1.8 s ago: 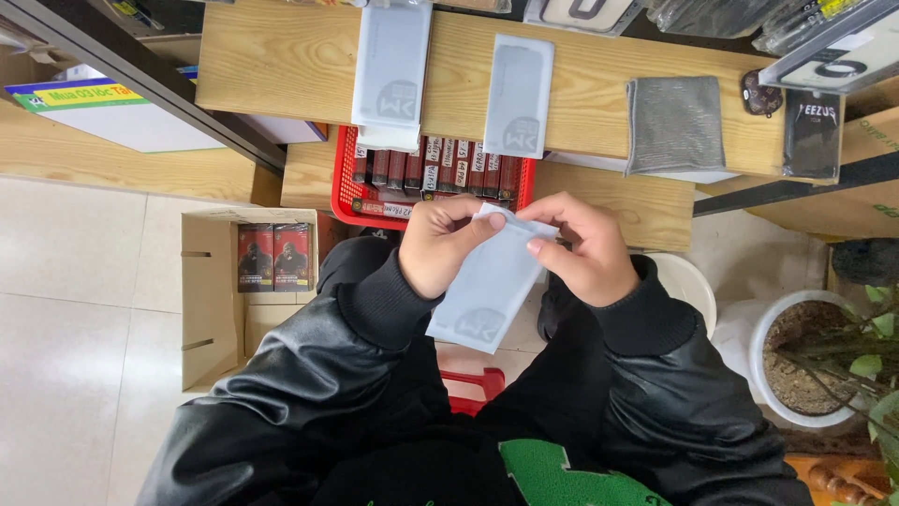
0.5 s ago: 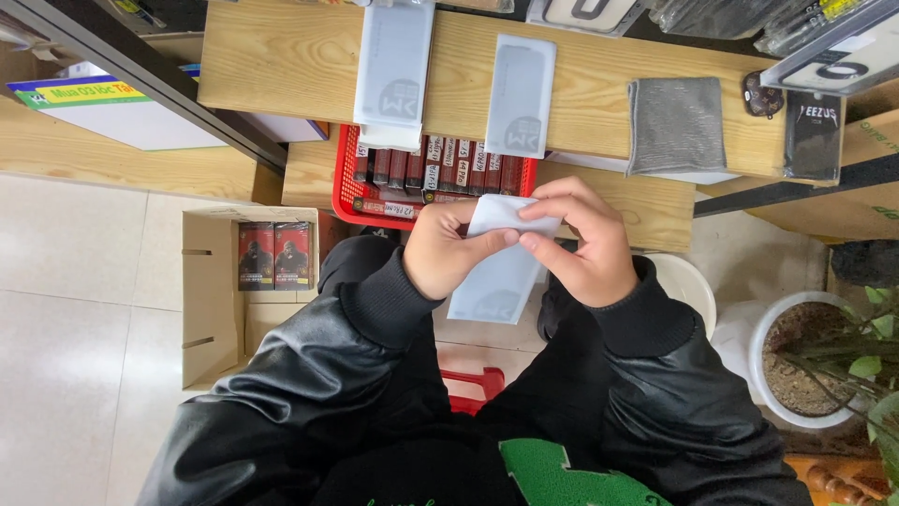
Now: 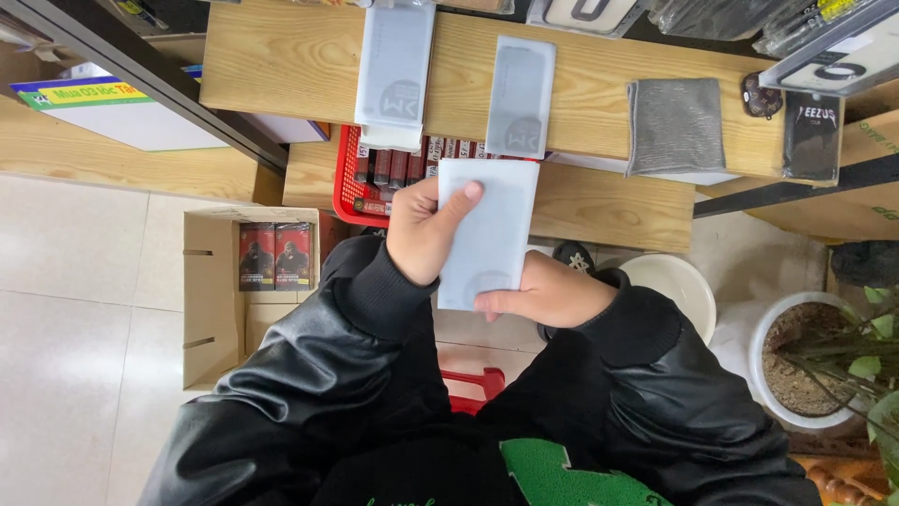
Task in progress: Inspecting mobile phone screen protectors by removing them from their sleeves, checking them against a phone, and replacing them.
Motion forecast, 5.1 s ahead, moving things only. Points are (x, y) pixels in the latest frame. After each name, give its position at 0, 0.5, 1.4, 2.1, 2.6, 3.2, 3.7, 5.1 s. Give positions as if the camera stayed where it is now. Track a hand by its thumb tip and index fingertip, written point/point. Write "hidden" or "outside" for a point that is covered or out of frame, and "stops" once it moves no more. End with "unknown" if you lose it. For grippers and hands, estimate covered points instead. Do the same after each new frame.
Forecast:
white sleeve with screen protector inside: (485, 233) (503, 216) (507, 274) (458, 210) (464, 74) (403, 70) (401, 58) (398, 61)
white translucent sleeve: (520, 97) (520, 97) (520, 97) (520, 97) (520, 97) (520, 97) (520, 97) (530, 115)
left hand: (476, 185)/(478, 201) (489, 188)/(493, 203) (519, 228)/(508, 250) (406, 142)/(424, 152) (463, 108)/(439, 63) (375, 84)/(395, 47) (436, 97)/(393, 60) (491, 155)/(485, 137)
right hand: (475, 300)/(480, 312) (475, 271)/(475, 288) (526, 212)/(536, 244) (475, 275)/(482, 303) (531, 177)/(525, 188) (553, 144)/(549, 158) (544, 145)/(553, 172) (542, 159)/(554, 153)

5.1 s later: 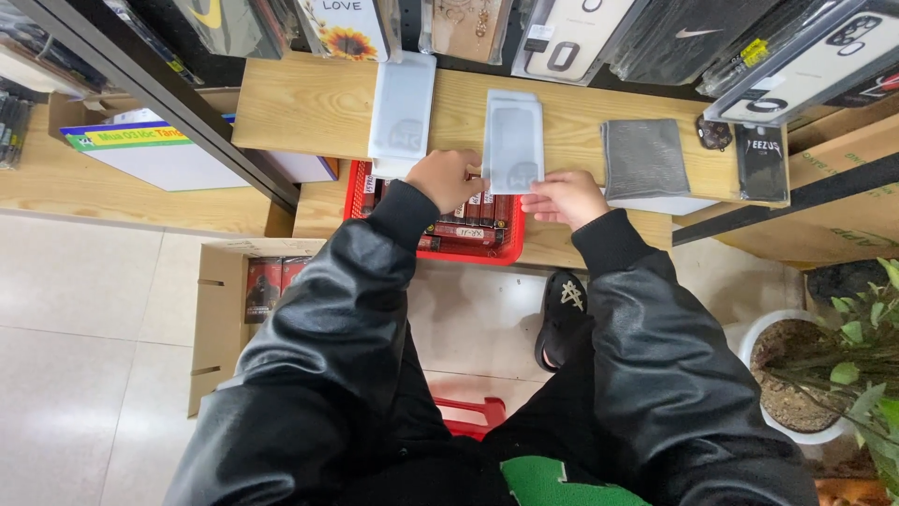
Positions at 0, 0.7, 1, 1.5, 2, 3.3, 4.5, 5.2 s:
white translucent sleeve: (515, 146) (528, 138) (513, 147) (478, 200) (477, 200) (515, 108) (483, 185) (499, 193)
left hand: (484, 181)/(478, 167) (495, 198)/(486, 177) (548, 214)/(532, 220) (536, 186)/(520, 198) (485, 195)/(486, 215) (400, 104)/(426, 123) (427, 134)/(523, 154) (502, 163)/(536, 173)
right hand: (528, 183)/(539, 180) (544, 173)/(542, 173) (540, 197)/(539, 205) (523, 250)/(513, 253) (520, 251)/(511, 256) (525, 188)/(517, 191) (482, 252)/(477, 264) (479, 251)/(477, 262)

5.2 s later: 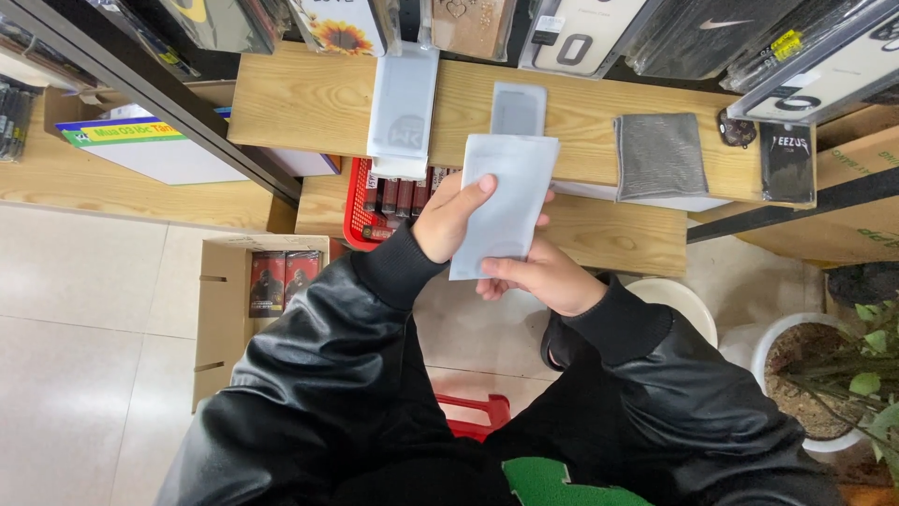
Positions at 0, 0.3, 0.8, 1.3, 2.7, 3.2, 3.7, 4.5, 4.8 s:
white translucent sleeve: (501, 207) (509, 214) (508, 211) (511, 210) (550, 301) (551, 307) (552, 313) (532, 285) (521, 278)
black screen protector with eagle logo: hidden hidden (520, 139) (517, 126) (602, 204) (635, 192) (630, 196) (544, 251) (527, 266)
left hand: (503, 177)/(541, 186) (517, 195)/(548, 206) (514, 191)/(533, 217) (519, 182)/(540, 206) (574, 271)/(608, 270) (552, 269)/(602, 272) (554, 281)/(606, 285) (518, 214)/(584, 239) (509, 208)/(568, 232)
right hand: (481, 263)/(478, 275) (484, 265)/(482, 274) (483, 263)/(480, 259) (490, 259)/(480, 258) (665, 159)/(609, 145) (731, 131)/(663, 126) (725, 131)/(655, 128) (612, 166)/(556, 171) (588, 173)/(544, 174)

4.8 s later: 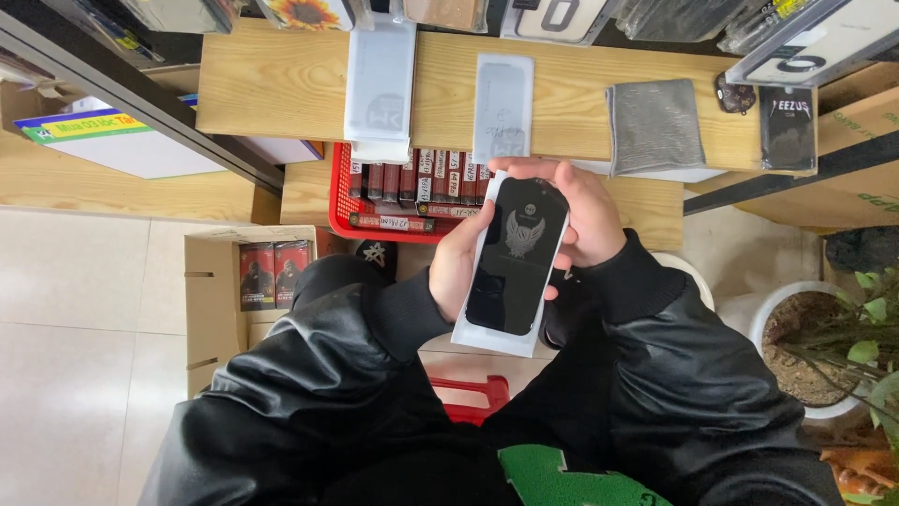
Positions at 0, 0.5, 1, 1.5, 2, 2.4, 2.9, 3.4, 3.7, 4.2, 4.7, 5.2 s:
white translucent sleeve: (510, 267) (482, 245) (479, 243) (477, 243) (459, 228) (448, 220) (478, 252) (460, 235) (444, 222) (459, 233) (474, 249) (455, 227)
black screen protector with eagle logo: (515, 254) (486, 237) (484, 236) (484, 240) (465, 221) (452, 212) (486, 250) (466, 230) (451, 213) (464, 229) (482, 249) (462, 222)
left hand: (494, 194)/(558, 216) (456, 175)/(522, 192) (447, 175)/(519, 191) (450, 179)/(508, 180) (420, 169)/(491, 168) (399, 157)/(486, 159) (460, 200)/(509, 193) (426, 165)/(502, 166) (404, 159)/(484, 163) (427, 168)/(502, 172) (453, 193)/(510, 197) (422, 163)/(493, 170)
right hand: (577, 152)/(531, 155) (572, 154)/(580, 174) (527, 218)/(525, 143) (514, 243)/(490, 169) (489, 311)/(452, 242) (485, 370)/(431, 308) (511, 240)/(490, 168) (483, 323)/(442, 250) (473, 370)/(419, 301) (482, 325)/(437, 267) (524, 237)/(490, 171) (480, 340)/(437, 273)

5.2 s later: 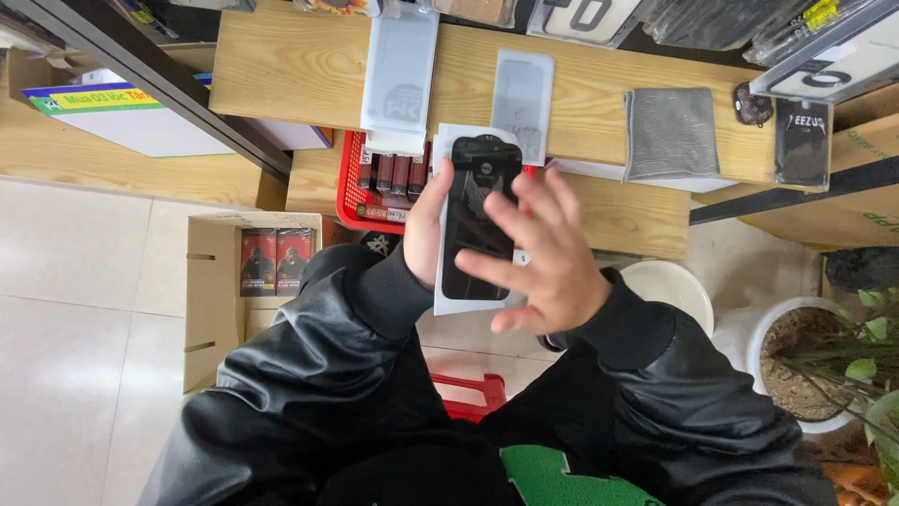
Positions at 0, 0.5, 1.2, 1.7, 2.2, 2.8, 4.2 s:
white translucent sleeve: (473, 222) (480, 231) (499, 260) (500, 264) (493, 242) (484, 229) (431, 194)
black screen protector with eagle logo: (480, 218) (486, 225) (509, 254) (509, 260) (500, 237) (490, 224) (441, 178)
left hand: (444, 156)/(515, 167) (449, 161)/(524, 172) (485, 186)/(535, 195) (494, 209)/(535, 210) (468, 180)/(528, 196) (461, 161)/(523, 178) (384, 128)/(422, 96)
right hand: (494, 338)/(455, 267) (482, 332)/(442, 270) (523, 276)/(490, 204) (534, 247)/(517, 166) (545, 228)/(536, 142) (532, 255)/(531, 152) (501, 346)/(461, 271)

